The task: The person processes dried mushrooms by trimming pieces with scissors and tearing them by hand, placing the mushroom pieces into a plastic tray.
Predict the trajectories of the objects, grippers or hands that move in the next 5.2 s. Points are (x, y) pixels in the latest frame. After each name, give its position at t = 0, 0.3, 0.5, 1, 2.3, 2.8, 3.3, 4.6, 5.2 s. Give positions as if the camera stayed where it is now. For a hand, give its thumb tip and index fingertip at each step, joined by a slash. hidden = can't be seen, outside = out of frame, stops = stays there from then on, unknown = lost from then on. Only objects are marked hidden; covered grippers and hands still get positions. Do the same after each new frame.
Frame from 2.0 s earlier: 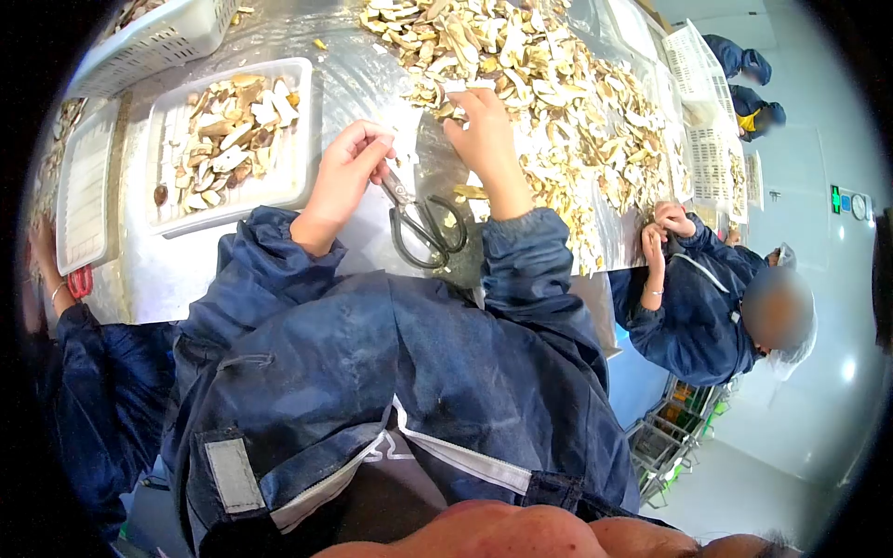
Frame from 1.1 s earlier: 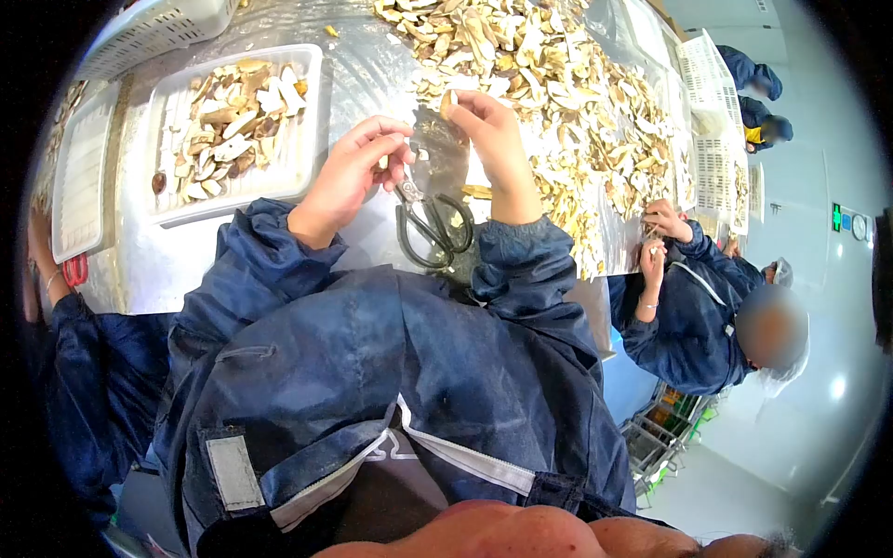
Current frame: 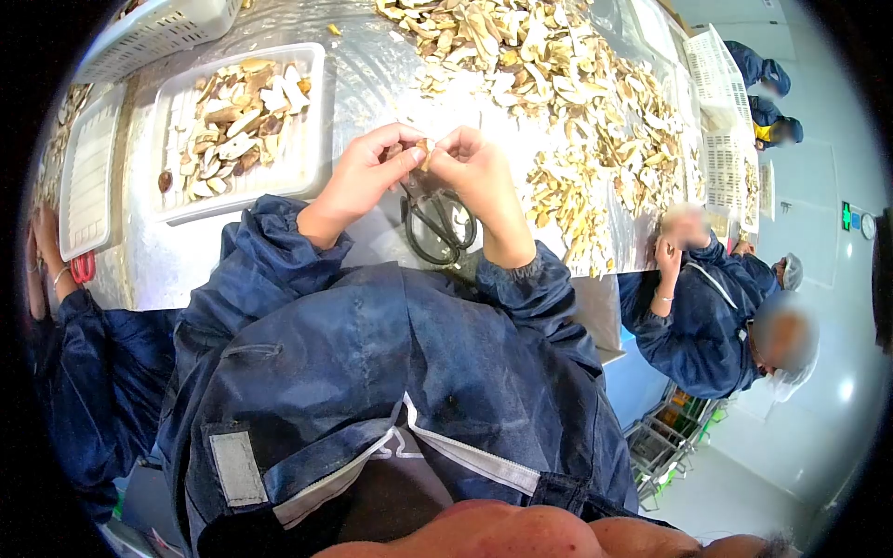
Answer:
handful of dried mushroom slices: (417, 149) (414, 145) (416, 145) (423, 163) (389, 145) (391, 144) (382, 147) (391, 153) (386, 158)
left hand: (420, 152)/(427, 146) (409, 138)/(425, 130) (408, 140)/(425, 132) (419, 155)/(431, 156) (382, 121)/(406, 127) (382, 118)/(414, 117) (373, 117)/(400, 125) (380, 121)/(414, 132) (376, 122)/(411, 133)
right hand: (428, 152)/(433, 155) (443, 143)/(446, 141) (432, 149)/(430, 153) (443, 153)/(443, 154) (443, 81)/(445, 72) (435, 111)/(433, 117) (456, 92)/(464, 93) (496, 105)/(503, 108) (473, 95)/(482, 82)

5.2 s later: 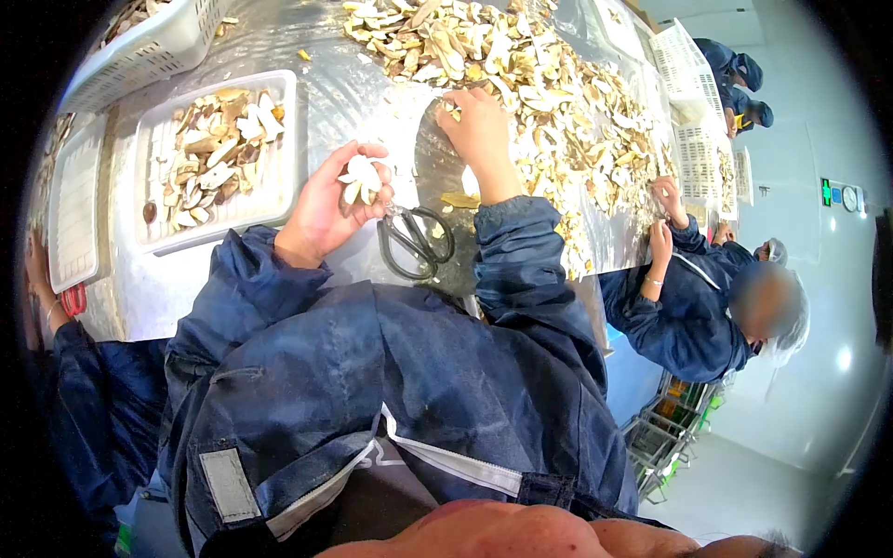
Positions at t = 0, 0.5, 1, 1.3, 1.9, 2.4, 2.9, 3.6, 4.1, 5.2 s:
black-handled metal scissors: (402, 226) (402, 226) (402, 226) (402, 226) (402, 226) (402, 226) (402, 226) (413, 203) (442, 226) (395, 236)
handful of dried mushroom slices: (360, 180) (373, 188) (378, 198) (393, 212) (385, 212) (377, 204) (389, 223) (373, 211) (384, 223) (299, 170)
left hand: (348, 145)/(382, 154) (362, 153)/(395, 155) (368, 162)/(397, 166) (384, 176)/(415, 186) (383, 178)/(406, 184) (374, 174)/(395, 175) (394, 180)/(411, 195) (382, 169)/(387, 177) (402, 192)/(404, 199) (280, 126)/(313, 125)
right hand: (441, 112)/(449, 98) (467, 118)/(477, 113) (452, 128)/(457, 129) (458, 147)/(460, 146) (461, 135)/(472, 118) (474, 140)/(462, 150) (424, 175)/(423, 182) (425, 225)/(429, 186) (441, 257)/(443, 222) (424, 208)/(428, 197)

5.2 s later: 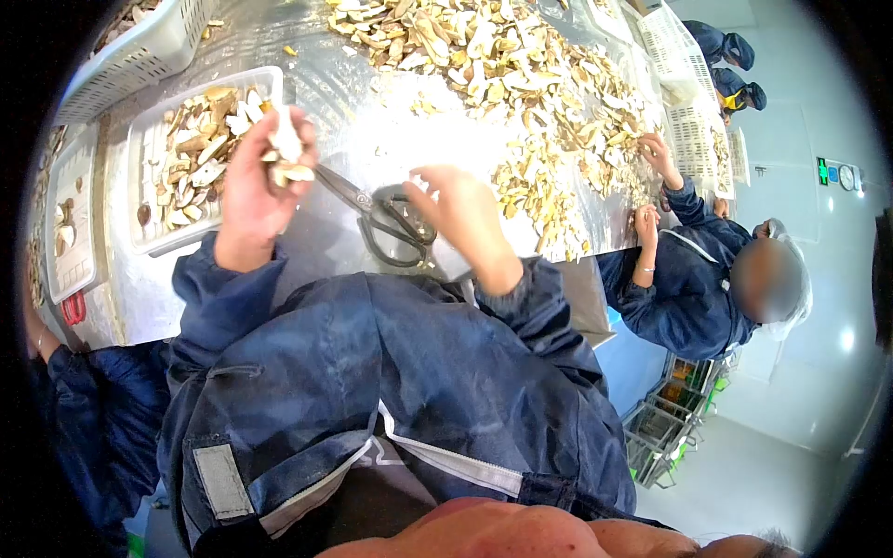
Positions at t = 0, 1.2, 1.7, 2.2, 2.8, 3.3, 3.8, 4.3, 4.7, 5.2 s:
handful of dried mushroom slices: hidden hidden (350, 174) (354, 187) (359, 203) (361, 200) (364, 196) (366, 193) (359, 204) (358, 205)
left hand: (267, 117)/(300, 114) (372, 154)/(390, 149) (354, 135)/(388, 142) (371, 160)/(385, 155) (383, 168)/(399, 162) (405, 185)/(401, 188) (405, 193)/(400, 207) (383, 168)/(392, 172) stops
right hand: (414, 191)/(418, 180) (446, 148)/(448, 138) (394, 147)/(401, 126) (507, 157)/(512, 150) (486, 139)/(494, 122) (410, 171)/(413, 173) (414, 192)/(412, 200) (443, 139)/(457, 131) (444, 148)/(446, 140) (471, 122)/(479, 121)

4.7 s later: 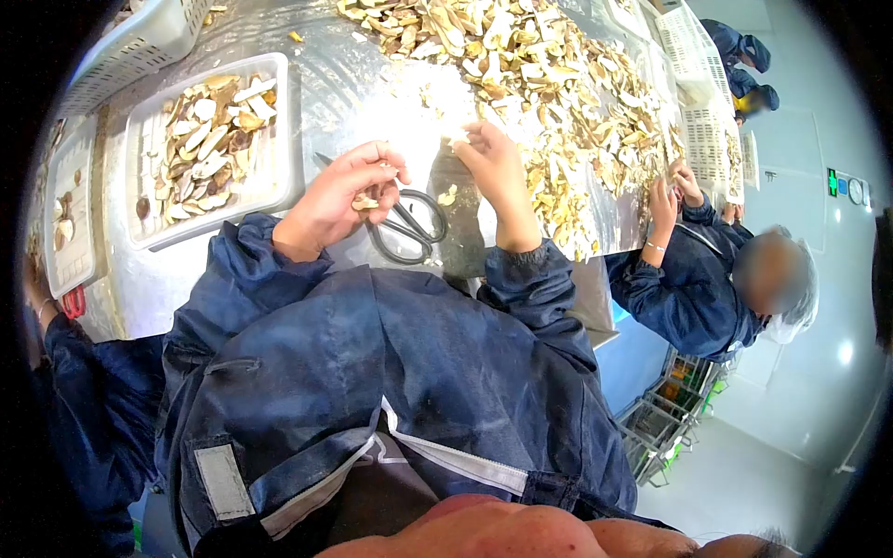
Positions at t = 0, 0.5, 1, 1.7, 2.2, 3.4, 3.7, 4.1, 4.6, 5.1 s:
handful of dried mushroom slices: (366, 201) (365, 202) (365, 202) (364, 198) (363, 197) (370, 182) (379, 181) (373, 186) (381, 184) (372, 185)
left hand: (390, 165)/(402, 164) (388, 160)/(401, 171) (390, 160)/(399, 172) (385, 154)/(396, 170) (388, 163)/(400, 166) (366, 141)/(396, 155) (373, 137)/(411, 153) (382, 155)/(401, 166) (383, 148)/(409, 162) (376, 143)/(400, 158)
right hand: (456, 143)/(459, 134) (486, 116)/(494, 115) (455, 138)/(466, 125) (500, 146)/(509, 129) (476, 121)/(481, 115) (458, 147)/(466, 148) (453, 128)/(455, 127) (484, 122)/(491, 123) (426, 153)/(421, 160) (474, 103)/(472, 102)

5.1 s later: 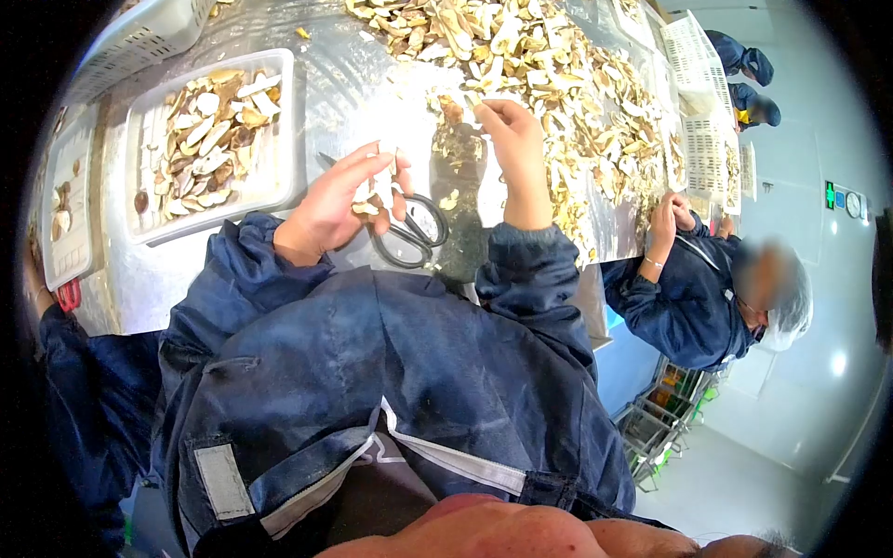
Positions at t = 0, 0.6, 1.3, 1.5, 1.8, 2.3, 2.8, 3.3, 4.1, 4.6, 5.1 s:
yellowish dried mushroom slice: hidden (465, 119) (455, 126) (442, 137) (409, 162) (403, 159) (403, 164) (391, 157) hidden hidden hidden
left hand: (381, 147)/(405, 162) (370, 141)/(404, 156) (369, 143)/(394, 156) (370, 142)/(391, 151) (390, 156)/(405, 160) (397, 167)/(392, 164) (394, 166)/(398, 161) (380, 147)/(402, 148) (379, 142)/(393, 151) (380, 147)/(381, 152) (389, 156)/(384, 165)
right hand: (480, 108)/(478, 107) (461, 127)/(475, 115) (452, 134)/(462, 123) (436, 149)/(434, 121) (412, 174)/(414, 154) (406, 160)/(405, 159) (411, 161)/(406, 156) (502, 92)/(508, 95) (434, 145)/(443, 142) (410, 163)/(412, 165) (416, 165)/(410, 176)

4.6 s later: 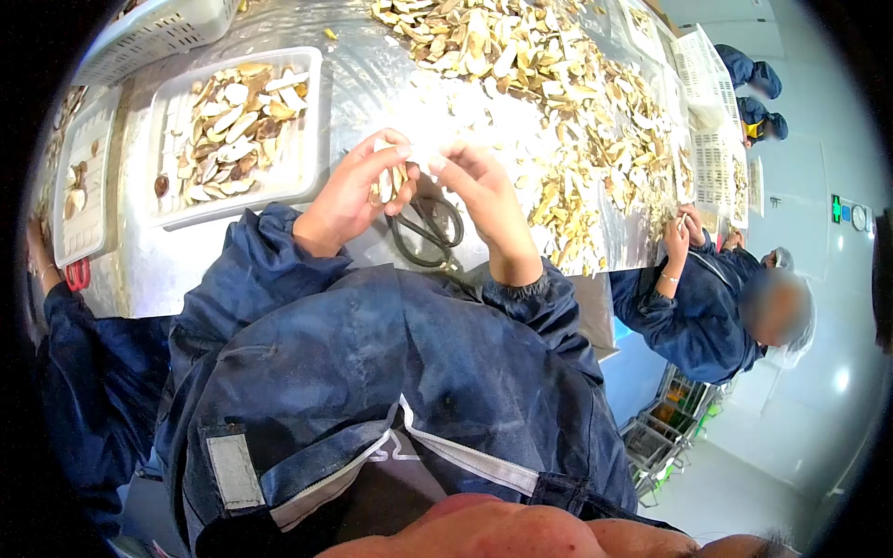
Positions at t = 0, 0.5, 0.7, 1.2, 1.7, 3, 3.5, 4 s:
handful of dried mushroom slices: (389, 179) (391, 179) (391, 180) (398, 178) (392, 176) (382, 158) (379, 159) (368, 161)
left hand: (406, 145)/(407, 150) (414, 154)/(409, 163) (413, 153)/(417, 155) (395, 135)/(422, 150) (383, 130)/(415, 147) (401, 149)/(400, 125) (397, 151)/(396, 131) (387, 153)/(393, 131)
right hand: (434, 161)/(436, 164) (439, 164)/(433, 174) (489, 142)/(499, 152) (468, 139)/(475, 144) (495, 117)/(505, 122) (419, 156)/(421, 152) (466, 160)/(483, 139) (508, 165)/(515, 157)

